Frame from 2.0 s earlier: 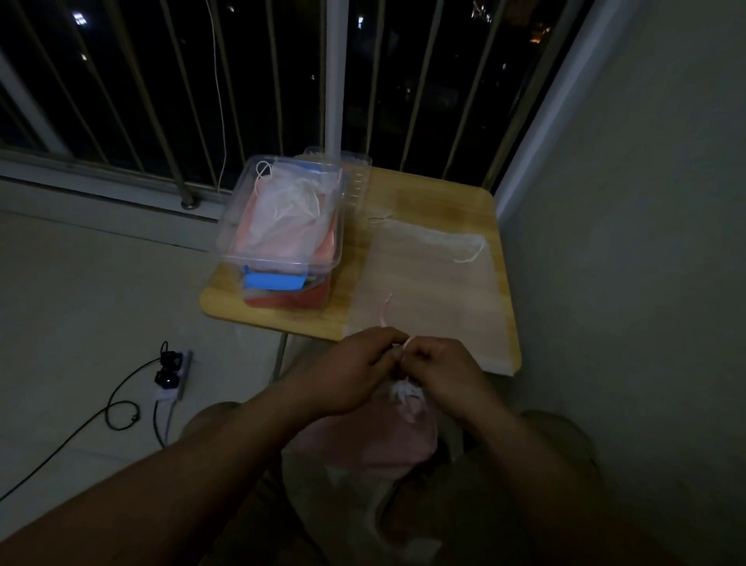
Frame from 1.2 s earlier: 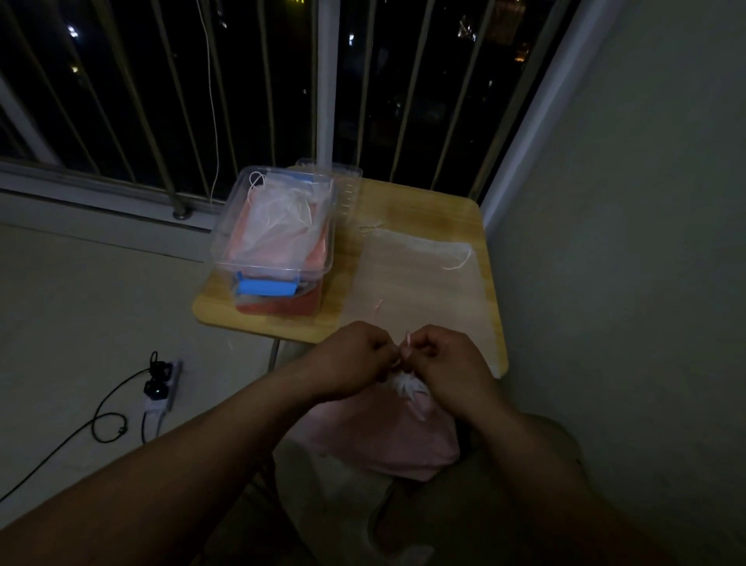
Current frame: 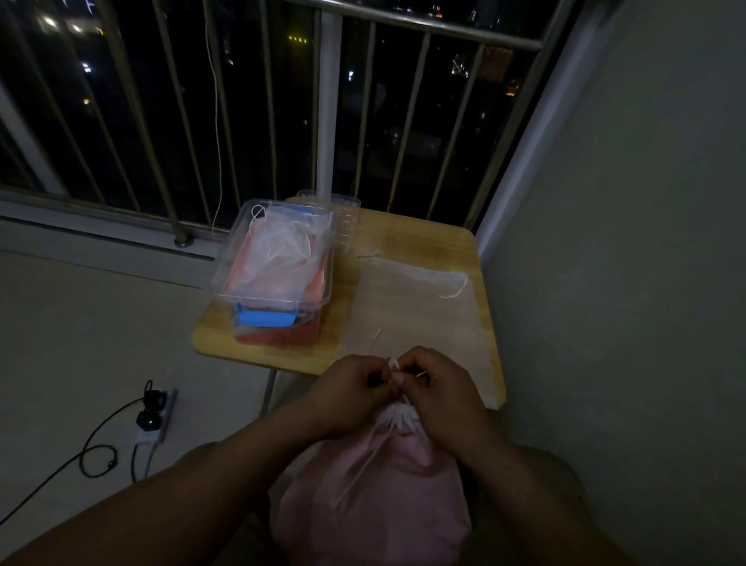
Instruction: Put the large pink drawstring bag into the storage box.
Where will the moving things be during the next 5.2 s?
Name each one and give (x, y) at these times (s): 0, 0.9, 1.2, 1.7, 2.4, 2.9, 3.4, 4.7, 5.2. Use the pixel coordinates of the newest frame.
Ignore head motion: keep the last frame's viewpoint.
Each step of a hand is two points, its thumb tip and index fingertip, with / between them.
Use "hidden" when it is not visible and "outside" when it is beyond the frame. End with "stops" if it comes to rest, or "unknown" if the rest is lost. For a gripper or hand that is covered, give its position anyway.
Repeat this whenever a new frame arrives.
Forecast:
large pink drawstring bag: (375, 490) (377, 487) (374, 485) (378, 497) (363, 446) (376, 465) (378, 487) (395, 305) (376, 339)
left hand: (400, 380)/(392, 393) (355, 392)/(359, 396) (366, 411)/(383, 412) (398, 401)/(385, 402) (390, 386)/(394, 401) (361, 364)/(378, 382) (364, 354)/(373, 376) (334, 290)/(345, 288) (318, 288)/(334, 287)
right hand: (396, 373)/(393, 377) (407, 380)/(406, 394) (406, 390)/(406, 403) (398, 385)/(398, 397) (406, 373)/(402, 382) (417, 370)/(406, 385) (416, 367)/(407, 381) (465, 296)/(456, 293) (442, 334)/(440, 319)

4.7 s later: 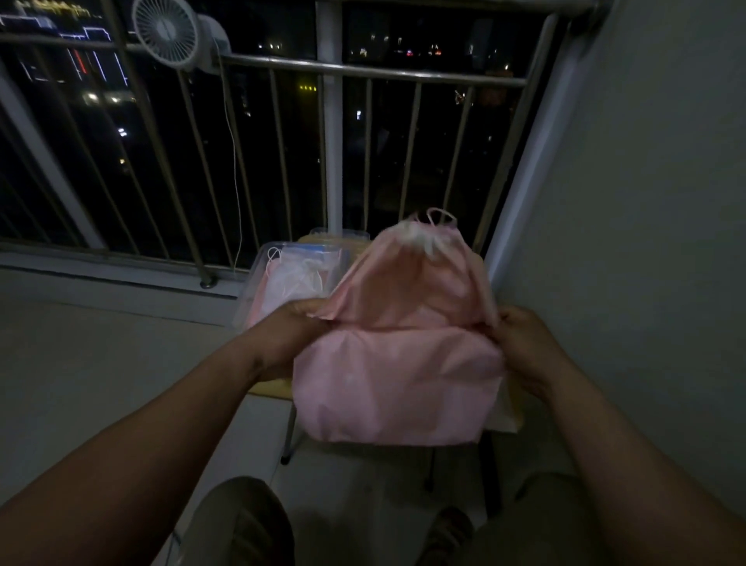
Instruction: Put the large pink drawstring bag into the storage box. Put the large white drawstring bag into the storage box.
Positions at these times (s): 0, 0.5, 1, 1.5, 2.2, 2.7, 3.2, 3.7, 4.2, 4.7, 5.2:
large pink drawstring bag: (402, 338) (386, 374) (351, 341) (285, 277) (290, 299) (279, 274) (290, 291) stops
large white drawstring bag: (501, 411) (501, 411) (501, 411) (501, 411) (501, 411) (501, 411) (501, 411) (439, 349) (450, 362) (452, 411) (440, 414)
left hand: (343, 327)/(353, 325) (328, 327)/(341, 326) (304, 338)/(306, 321) (244, 248)/(236, 229) (318, 333)/(311, 304) (330, 284)/(319, 259) (399, 311)/(389, 292) (391, 329)/(383, 328) (402, 335)/(421, 327) (406, 314)/(415, 327) (369, 324)/(389, 336)
right hand: (468, 326)/(459, 324) (450, 363)/(447, 349) (408, 312)/(400, 309) (310, 237)/(305, 239) (276, 293)/(273, 282) (296, 245)/(296, 250) (434, 301)/(433, 294) (474, 336)/(475, 335) (490, 334)/(491, 300) (490, 341)/(483, 341) (491, 339)/(480, 352)

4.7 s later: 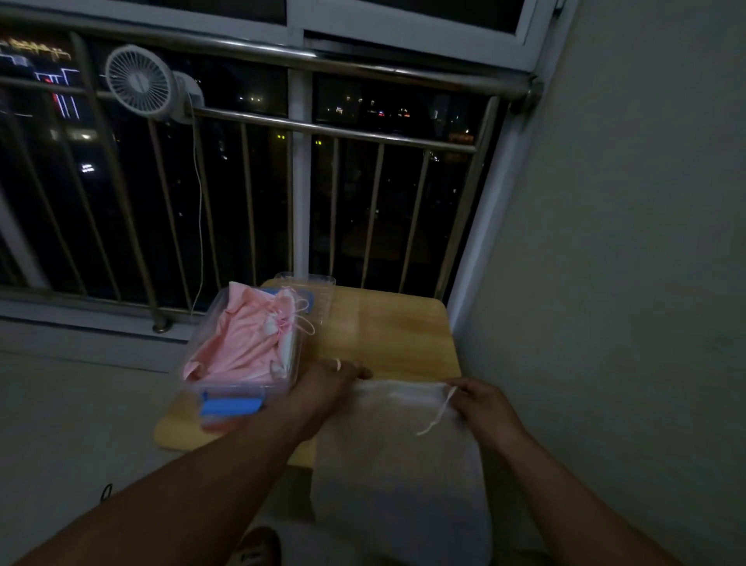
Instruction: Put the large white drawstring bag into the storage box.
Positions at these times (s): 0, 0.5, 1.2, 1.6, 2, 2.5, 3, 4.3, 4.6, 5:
large white drawstring bag: (402, 467) (397, 456) (386, 481) (386, 495) (373, 505) (343, 531) (331, 498) (351, 544) (364, 541) (361, 541)
left hand: (362, 361)/(372, 374) (324, 373)/(345, 385) (302, 374)/(292, 388) (323, 403)/(318, 438) (312, 414)/(299, 444) (391, 365)/(394, 387) (369, 332)/(360, 357) (363, 396)/(351, 408) (374, 434)/(360, 451) (366, 435)/(362, 450)
right hand: (447, 388)/(440, 388) (448, 386)/(437, 400) (495, 396)/(504, 418) (484, 411)/(477, 417) (479, 405)/(470, 433) (383, 339)/(358, 338) (338, 443)/(325, 448) (372, 425)/(361, 437) (371, 425)/(362, 432) (380, 431)/(370, 439)

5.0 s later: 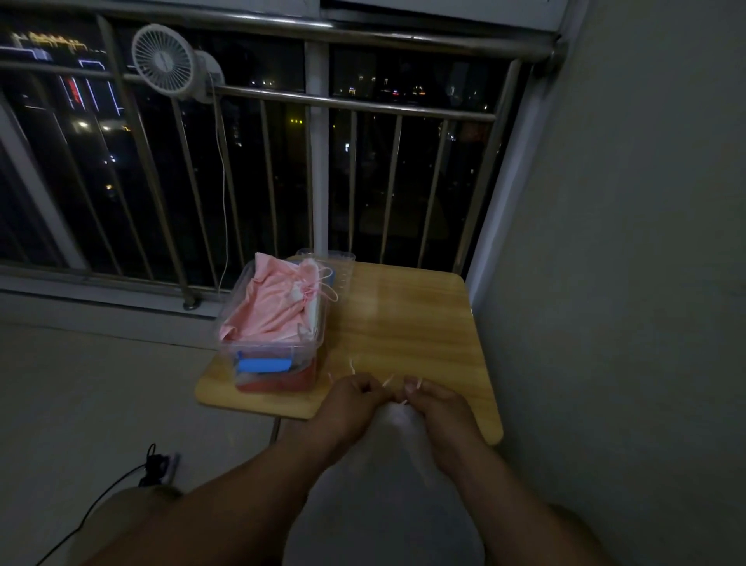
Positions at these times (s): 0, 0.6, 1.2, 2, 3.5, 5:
large white drawstring bag: (385, 496) (340, 489) (345, 490) (382, 484) (388, 483) (409, 383)
left hand: (390, 390)/(387, 403) (402, 369)/(406, 375) (387, 391)/(382, 392) (393, 395)/(378, 393) (350, 414)/(339, 421) (359, 347)/(361, 348)
right hand: (403, 387)/(394, 394) (381, 395)/(377, 408) (391, 396)/(390, 413) (389, 380)/(388, 387) (386, 382)/(388, 396) (454, 370)/(444, 370)

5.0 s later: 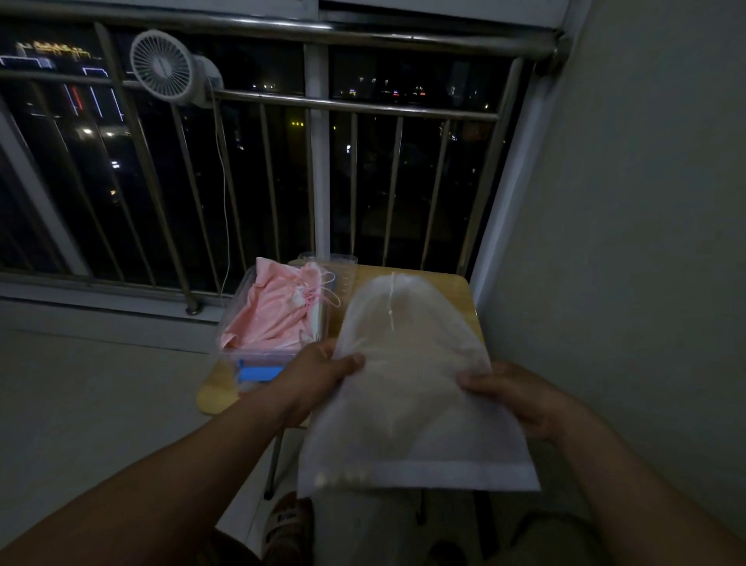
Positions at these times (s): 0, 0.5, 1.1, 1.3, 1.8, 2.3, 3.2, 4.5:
large white drawstring bag: (414, 391) (404, 411) (387, 362) (387, 356) (341, 277) (258, 151) (280, 305) (277, 326)
left hand: (362, 355)/(365, 355) (337, 363)/(343, 369) (336, 299)/(358, 315) (346, 354)/(353, 340) (292, 292)/(299, 278) (221, 165)/(227, 156) (277, 337)/(286, 315) (271, 268)/(272, 258)
right hand: (460, 377)/(450, 376) (484, 390)/(492, 386) (430, 363)/(433, 360) (430, 337)/(434, 336) (391, 274)/(397, 267) (309, 152)/(306, 136) (285, 272)/(285, 259) (343, 262)/(339, 262)

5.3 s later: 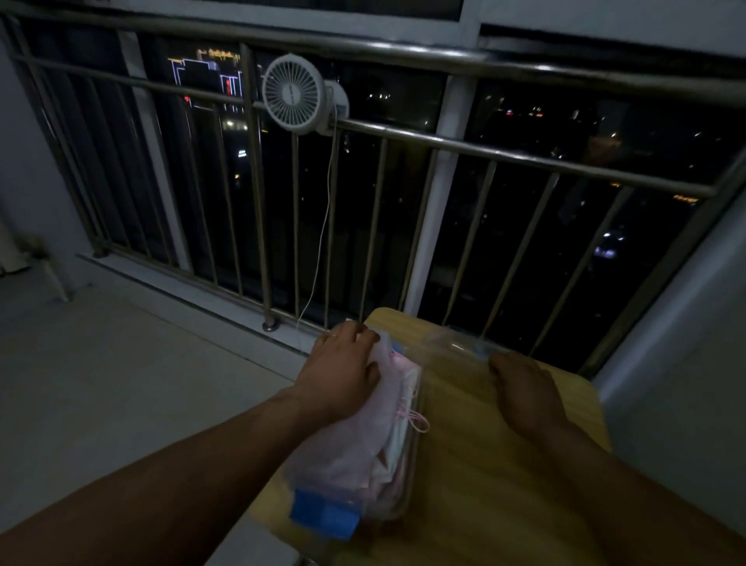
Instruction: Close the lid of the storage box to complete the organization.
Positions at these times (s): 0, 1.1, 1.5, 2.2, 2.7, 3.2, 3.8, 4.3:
large white drawstring bag: (350, 426) (352, 428) (352, 428) (352, 428) (444, 435) (482, 437) (460, 393) (459, 326)
clear lid with blue handle: (460, 368) (382, 329) (368, 395) (368, 411) (451, 430) (480, 427) (456, 386) (457, 331)
clear storage box with blue latches: (353, 441) (353, 441) (353, 441) (354, 448) (444, 454) (482, 467) (457, 419) (455, 349)
left hand: (379, 357)/(378, 331) (316, 321)/(302, 346) (298, 372)/(292, 390) (316, 386)/(302, 399) (429, 374)/(411, 376) (433, 383)/(394, 383) (395, 348)/(391, 328) (412, 297)/(409, 295)
right hand: (500, 375)/(490, 369) (467, 233)/(453, 241) (406, 324)/(400, 329) (402, 348)/(410, 347) (512, 396)/(525, 432) (580, 436)/(584, 481) (548, 407)/(566, 407) (528, 340)/(522, 339)

